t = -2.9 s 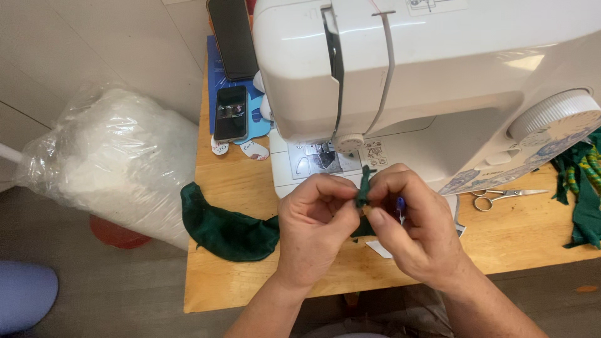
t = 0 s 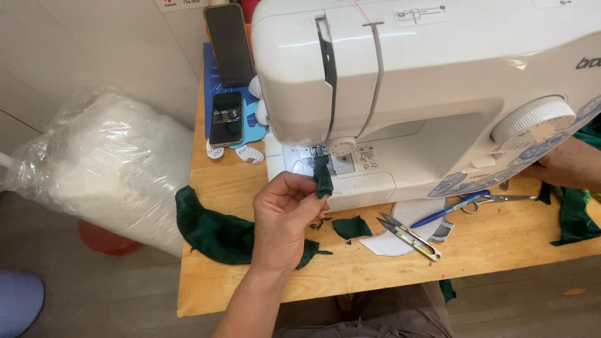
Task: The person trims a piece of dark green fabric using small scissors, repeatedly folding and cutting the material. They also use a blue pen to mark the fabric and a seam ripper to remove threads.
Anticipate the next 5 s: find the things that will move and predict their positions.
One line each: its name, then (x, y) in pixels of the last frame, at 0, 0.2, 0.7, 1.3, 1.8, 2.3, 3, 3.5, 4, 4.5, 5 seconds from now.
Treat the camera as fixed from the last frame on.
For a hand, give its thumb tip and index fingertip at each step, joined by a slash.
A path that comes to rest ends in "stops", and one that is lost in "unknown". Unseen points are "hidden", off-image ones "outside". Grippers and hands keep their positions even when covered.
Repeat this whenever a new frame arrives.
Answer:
small dark green sewn fabric piece: (322, 177) (321, 178) (322, 176) (335, 179) (341, 186) (340, 192) (345, 186) (357, 193) (335, 198) (329, 209) (350, 213)
long flat metal tool with a slotted end: hidden hidden hidden (510, 206) (415, 217) (423, 226) (402, 267) (438, 219) (419, 213) (390, 216) hidden
left hand: (324, 198)/(317, 190) (323, 197)/(315, 191) (324, 194)/(316, 190) (336, 197)/(327, 190) (341, 205)/(332, 198) (342, 206)/(336, 201) (341, 205)/(338, 203) (352, 194)/(372, 187) (360, 202)/(354, 195) (350, 208)/(348, 210) (352, 214)/(346, 223)
right hand: (547, 163)/(534, 156) (513, 169)/(499, 157) (536, 174)/(517, 171) (516, 205)/(517, 199) (399, 217)/(405, 211) (395, 220)/(411, 218) (372, 236)/(379, 236) (415, 212)/(431, 211) (397, 214)/(409, 211) (373, 212)/(375, 203) (363, 214)/(361, 213)

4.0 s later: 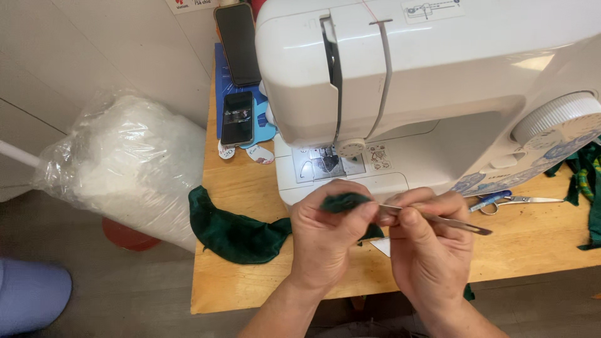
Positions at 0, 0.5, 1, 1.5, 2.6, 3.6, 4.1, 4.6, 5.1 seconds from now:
small dark green sewn fabric piece: (345, 202) (338, 212) (360, 215) (374, 197) (381, 218) (373, 230) (372, 221) (379, 222) (381, 220)
long flat metal tool with a slotted end: (432, 218) (402, 221) hidden hidden hidden hidden (402, 229) stops
left hand: (371, 205)/(364, 199) (360, 211)/(358, 213) (363, 217)/(357, 225) (377, 220)/(376, 214) (365, 210)/(377, 210) (361, 221)/(368, 229) (361, 219)/(362, 228) (362, 218)/(371, 212) (363, 217)/(375, 219)
right hand: (409, 218)/(421, 216) (384, 215)/(386, 206) (374, 217)/(373, 216) (385, 213)/(382, 212) (380, 210)/(382, 212) (382, 223)/(375, 219) (384, 220)/(373, 214) (379, 219)/(369, 214) (387, 221)/(376, 219)

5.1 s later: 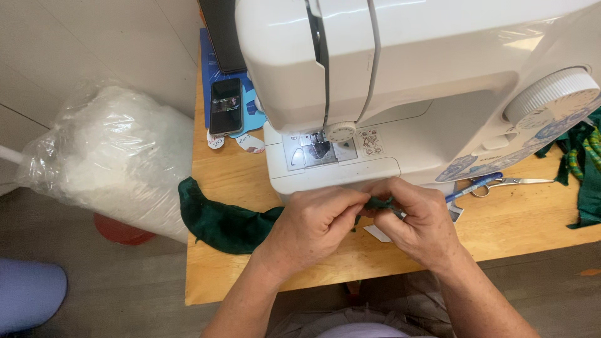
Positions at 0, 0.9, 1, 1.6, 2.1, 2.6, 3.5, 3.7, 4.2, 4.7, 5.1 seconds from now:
small dark green sewn fabric piece: (375, 204) (364, 195) (361, 193) (363, 194) (367, 192) (368, 194) (375, 201) (375, 201) (370, 198) (364, 192) (368, 198)
left hand: (357, 202)/(369, 202) (355, 196)/(352, 207) (355, 195)/(351, 205) (349, 194)/(353, 198) (354, 198)/(352, 199) (354, 200)/(350, 201) (357, 202)/(361, 203) (357, 200)/(357, 209) (350, 196)/(351, 214) (351, 194)/(354, 206) (351, 196)/(350, 211)
right hand: (381, 205)/(370, 203) (371, 200)/(364, 203) (370, 202)/(364, 197) (367, 195)/(362, 195) (373, 199)/(363, 192) (370, 203)/(360, 192) (384, 211)/(370, 201) (385, 212)/(369, 201) (377, 205)/(366, 198) (373, 201)/(374, 199) (368, 200)/(369, 203)

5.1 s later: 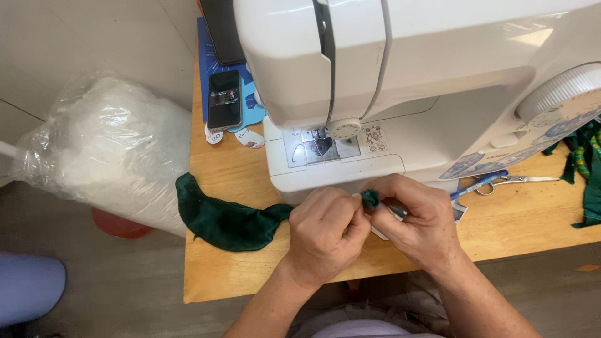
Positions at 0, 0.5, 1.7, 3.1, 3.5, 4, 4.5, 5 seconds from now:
small dark green sewn fabric piece: (370, 199) (369, 202) (368, 194) (364, 185) (370, 185) (356, 185) (363, 193) (360, 191)
long flat metal tool with a slotted end: (396, 211) (396, 212) hidden (369, 204) (375, 205) (370, 201) (399, 177) (456, 189)
left hand: (352, 197)/(352, 212) (352, 205)/(347, 221) (353, 201)/(354, 210) (359, 193)/(355, 182) (365, 198)/(365, 199) (354, 187)/(349, 180) (358, 193)/(357, 190) (357, 195)/(354, 191)
right hand: (370, 200)/(371, 204) (370, 203)/(370, 207) (373, 201)/(361, 198) (378, 216)/(373, 210) (384, 215)/(377, 180) (375, 213)/(368, 201) (402, 200)/(380, 179) (451, 190)/(449, 184)

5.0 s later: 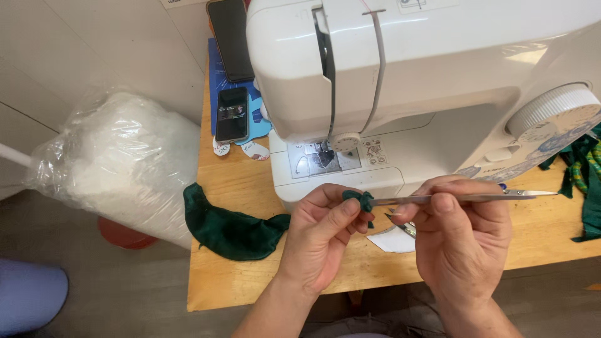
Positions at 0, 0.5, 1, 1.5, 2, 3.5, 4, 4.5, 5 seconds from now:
small dark green sewn fabric piece: (359, 200) (353, 194) (363, 195) (356, 194) (360, 197) (350, 190) (347, 196) (348, 195) (351, 198)
long flat metal tool with a slotted end: (449, 198) (413, 216) (375, 216) (373, 219) (376, 221) (367, 209) hidden hidden hidden
left hand: (356, 204)/(353, 200) (352, 199)/(348, 191) (358, 200)/(346, 192) (364, 205)/(362, 196) (369, 208)/(364, 208) (355, 196)/(343, 211) (350, 206)/(343, 188) (339, 192)/(336, 193) (343, 192)/(340, 181)
right hand: (444, 199)/(442, 193) (408, 217)/(404, 209) (384, 226)/(372, 223) (377, 230)/(363, 224) (380, 233)/(371, 232) (373, 217)/(365, 201) (365, 203)/(361, 211) (355, 207)/(348, 190) (361, 210)/(349, 217)

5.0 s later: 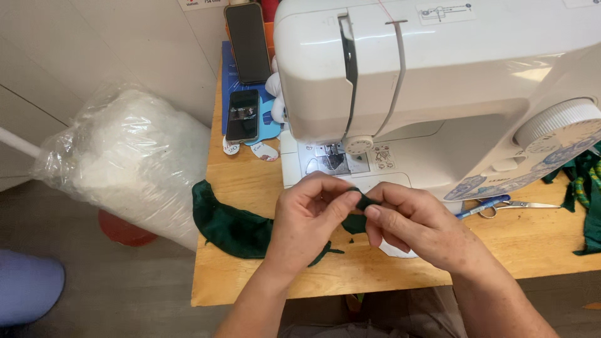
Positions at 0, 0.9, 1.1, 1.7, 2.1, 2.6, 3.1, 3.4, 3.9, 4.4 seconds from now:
small dark green sewn fabric piece: (363, 200) (348, 198) (349, 197) (355, 206) (360, 208) (306, 230) (294, 230) hidden hidden hidden
small dark green fabric piece with rough edges: (321, 253) (321, 253) (321, 253) (321, 253) (321, 253) (321, 253) (320, 245) (349, 221) (391, 201) (398, 204)
long flat metal tool with a slotted end: hidden (406, 199) (405, 190) (407, 187) (413, 196) (369, 236) (385, 218) (396, 206) (423, 198) (443, 194)
left hand: (357, 194)/(353, 183) (332, 190)/(338, 189) (327, 190)/(334, 197) (344, 212)/(344, 184) (360, 217)/(350, 185) (296, 237)/(298, 220) (280, 232)/(281, 219) (327, 228)/(318, 214) (355, 195)/(369, 213) (340, 193)/(379, 207)
right hand: (372, 212)/(360, 219) (370, 211)/(363, 195) (368, 200)/(371, 200) (372, 201)/(367, 198) (378, 207)/(373, 202) (368, 238)/(360, 230) (338, 242)/(340, 237) (364, 220)/(371, 220) (413, 193)/(396, 200) (407, 202)/(407, 207)

